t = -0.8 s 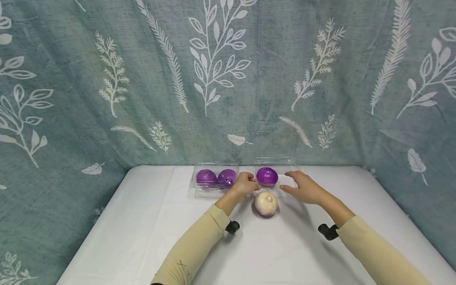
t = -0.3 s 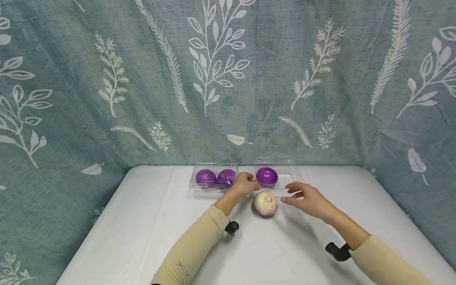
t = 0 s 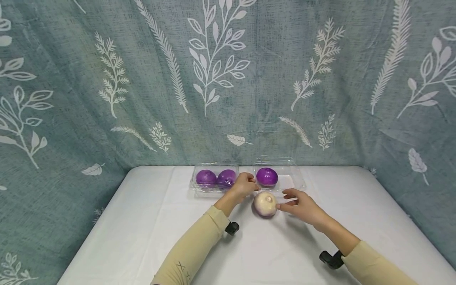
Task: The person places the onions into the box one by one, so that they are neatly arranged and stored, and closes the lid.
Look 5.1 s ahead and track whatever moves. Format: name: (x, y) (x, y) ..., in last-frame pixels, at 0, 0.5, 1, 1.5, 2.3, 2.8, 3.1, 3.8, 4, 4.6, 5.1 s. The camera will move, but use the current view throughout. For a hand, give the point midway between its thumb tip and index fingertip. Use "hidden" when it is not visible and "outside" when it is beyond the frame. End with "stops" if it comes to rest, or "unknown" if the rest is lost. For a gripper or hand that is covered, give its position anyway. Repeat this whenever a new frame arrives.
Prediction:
pale cream onion: (265, 204) (265, 204) (265, 204) (270, 204) (291, 181) (291, 174) (289, 174) (287, 176) stops
right hand: (282, 196) (272, 198) (269, 198) (274, 198) (295, 176) (293, 169) (291, 169) (289, 170) (289, 171) (297, 157) (300, 145)

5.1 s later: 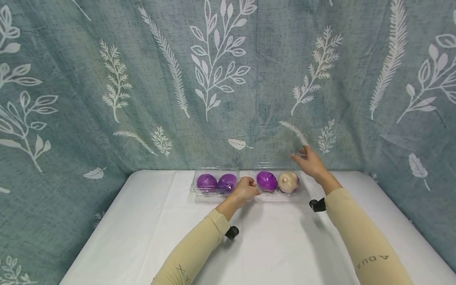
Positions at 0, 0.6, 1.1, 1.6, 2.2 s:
hinged clear plastic box lid: (276, 154) (278, 159) (279, 170) (278, 178) (277, 179)
right hand: (301, 149) (309, 152) (308, 164) (305, 176) (306, 183)

